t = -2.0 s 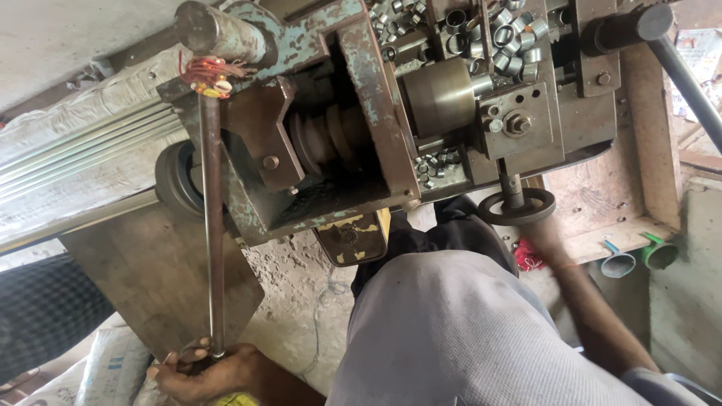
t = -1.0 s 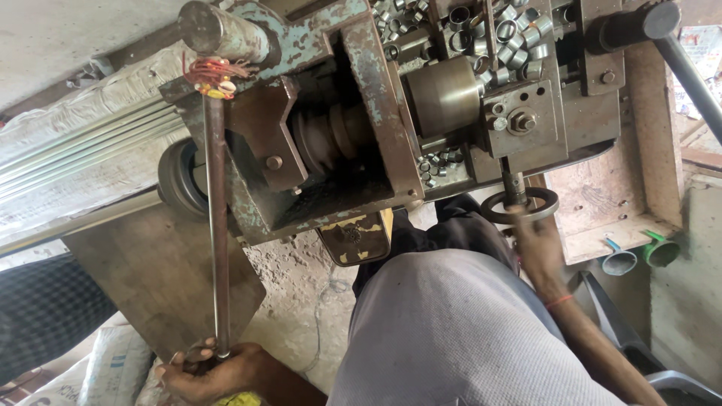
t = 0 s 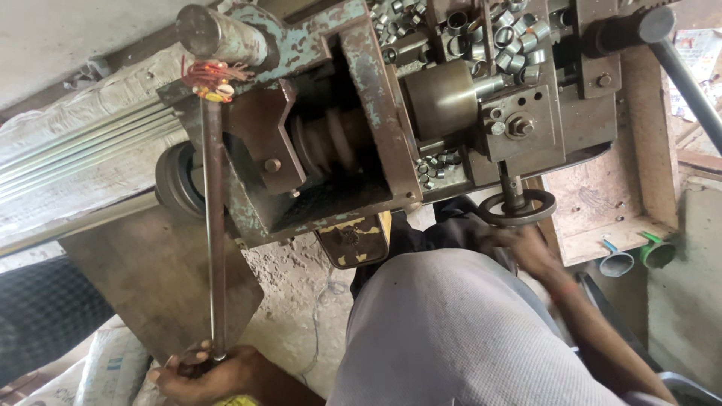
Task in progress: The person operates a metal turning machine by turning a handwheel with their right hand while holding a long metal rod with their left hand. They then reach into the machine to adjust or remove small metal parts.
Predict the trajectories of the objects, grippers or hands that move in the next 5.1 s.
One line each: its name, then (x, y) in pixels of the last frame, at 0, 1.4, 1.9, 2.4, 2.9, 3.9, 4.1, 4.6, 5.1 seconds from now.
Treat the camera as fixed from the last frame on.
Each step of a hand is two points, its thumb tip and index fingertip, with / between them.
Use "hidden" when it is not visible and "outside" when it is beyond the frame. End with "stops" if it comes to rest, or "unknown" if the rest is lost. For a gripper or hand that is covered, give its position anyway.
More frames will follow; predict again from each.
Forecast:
left hand: (163, 373)/(151, 374) (201, 341)/(156, 376) (214, 348)/(173, 380) (196, 352)/(157, 375) (203, 341)/(158, 376) (176, 370)/(148, 388) (190, 368)/(170, 377) (179, 368)/(162, 370) (158, 384)/(169, 370)
right hand: (502, 224)/(500, 217) (500, 214)/(499, 207) (507, 209)/(504, 203) (517, 211)/(512, 203) (568, 200)/(534, 216) (514, 235)/(512, 236) (515, 224)/(503, 212) (526, 215)/(520, 208) (563, 202)/(532, 204)

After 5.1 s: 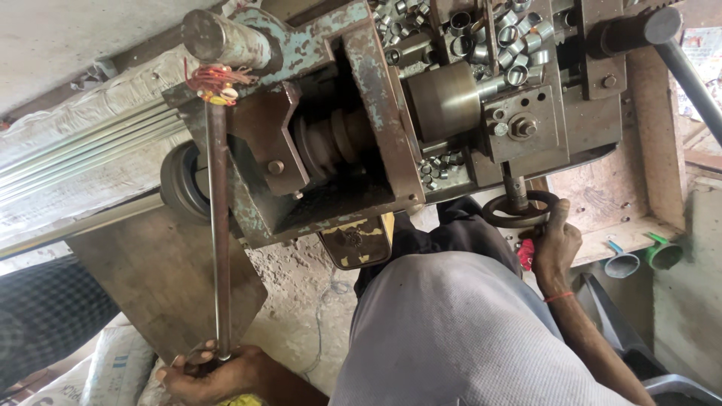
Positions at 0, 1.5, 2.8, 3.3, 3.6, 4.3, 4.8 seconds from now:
left hand: (163, 380)/(173, 366) (187, 371)/(175, 368) (191, 347)/(157, 370) (214, 337)/(166, 373) (172, 375)/(167, 376) (159, 377)/(181, 357) (167, 369)/(179, 355)
right hand: (569, 203)/(537, 204) (514, 212)/(504, 196) (579, 193)/(552, 232) (498, 216)/(495, 207) (500, 234)/(498, 231) (518, 211)/(517, 206) (573, 200)/(541, 224)

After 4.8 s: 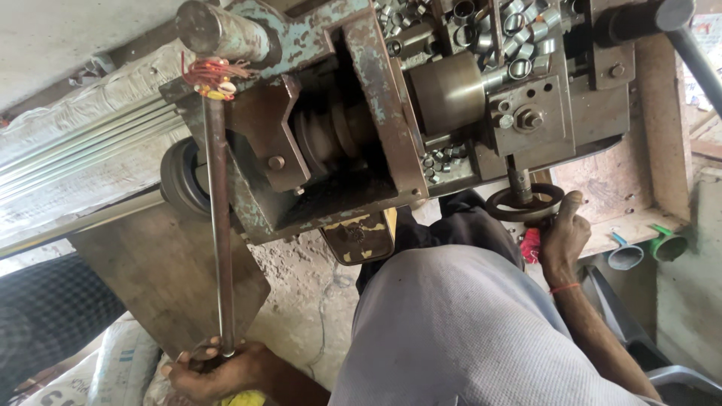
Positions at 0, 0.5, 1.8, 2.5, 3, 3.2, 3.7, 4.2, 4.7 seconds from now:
left hand: (172, 368)/(184, 353) (208, 342)/(164, 371) (160, 373)/(191, 359) (211, 339)/(169, 369) (213, 337)/(169, 371) (215, 337)/(167, 368) (193, 371)/(170, 377) (193, 351)/(157, 370) (208, 341)/(164, 370)
right hand: (580, 193)/(546, 218) (587, 193)/(555, 228) (535, 206)/(531, 199) (577, 192)/(549, 226) (492, 215)/(493, 217) (530, 204)/(534, 206) (514, 209)/(512, 201) (505, 213)/(506, 210) (578, 193)/(545, 227)

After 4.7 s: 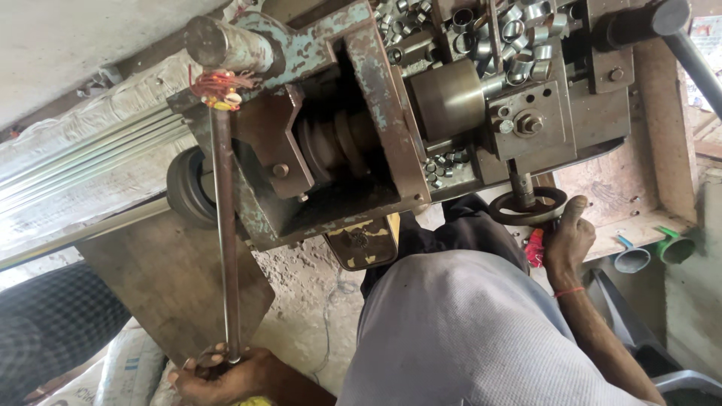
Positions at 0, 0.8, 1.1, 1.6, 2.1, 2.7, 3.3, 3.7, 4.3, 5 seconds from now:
left hand: (216, 344)/(172, 373) (219, 348)/(176, 376) (216, 349)/(177, 375) (219, 342)/(176, 377) (218, 346)/(174, 376) (214, 343)/(175, 375) (182, 373)/(187, 362) (228, 351)/(189, 383) (207, 351)/(169, 375) (203, 354)/(169, 375)
right hand: (583, 196)/(550, 230) (493, 220)/(497, 215) (522, 233)/(513, 232) (503, 230)/(501, 219) (519, 214)/(512, 229) (591, 191)/(563, 229) (549, 214)/(546, 210) (520, 212)/(515, 200) (495, 224)/(498, 221) (586, 191)/(557, 228)

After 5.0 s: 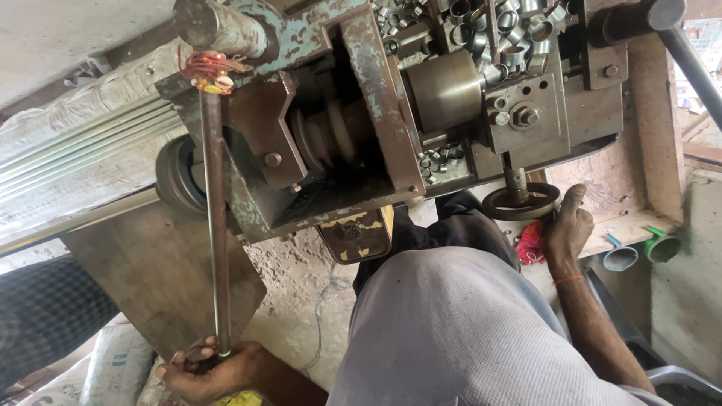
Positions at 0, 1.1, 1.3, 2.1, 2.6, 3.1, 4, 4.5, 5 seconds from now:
left hand: (193, 348)/(157, 370) (202, 354)/(165, 378) (201, 342)/(164, 370) (188, 354)/(154, 370) (205, 342)/(156, 370) (208, 342)/(164, 371) (198, 342)/(156, 371) (209, 335)/(161, 370) (205, 345)/(161, 369)
right hand: (580, 186)/(551, 223) (512, 208)/(503, 201) (507, 221)/(499, 205) (576, 189)/(545, 224) (520, 206)/(512, 225) (513, 238)/(504, 233) (496, 221)/(495, 225) (578, 191)/(546, 228) (532, 205)/(516, 228)

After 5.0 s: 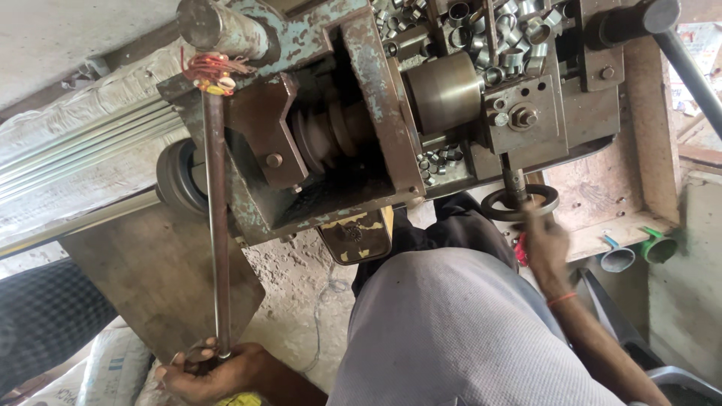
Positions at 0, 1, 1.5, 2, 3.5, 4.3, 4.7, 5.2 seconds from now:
left hand: (206, 346)/(161, 371) (205, 344)/(156, 373) (206, 343)/(159, 375) (189, 356)/(156, 371) (205, 342)/(166, 370) (208, 343)/(161, 371) (210, 340)/(165, 370) (216, 343)/(174, 375)
right hand: (531, 205)/(515, 228) (494, 223)/(492, 231) (534, 202)/(516, 217) (582, 185)/(552, 222) (506, 218)/(499, 208) (572, 193)/(547, 230) (536, 204)/(536, 200) (513, 207)/(506, 195)

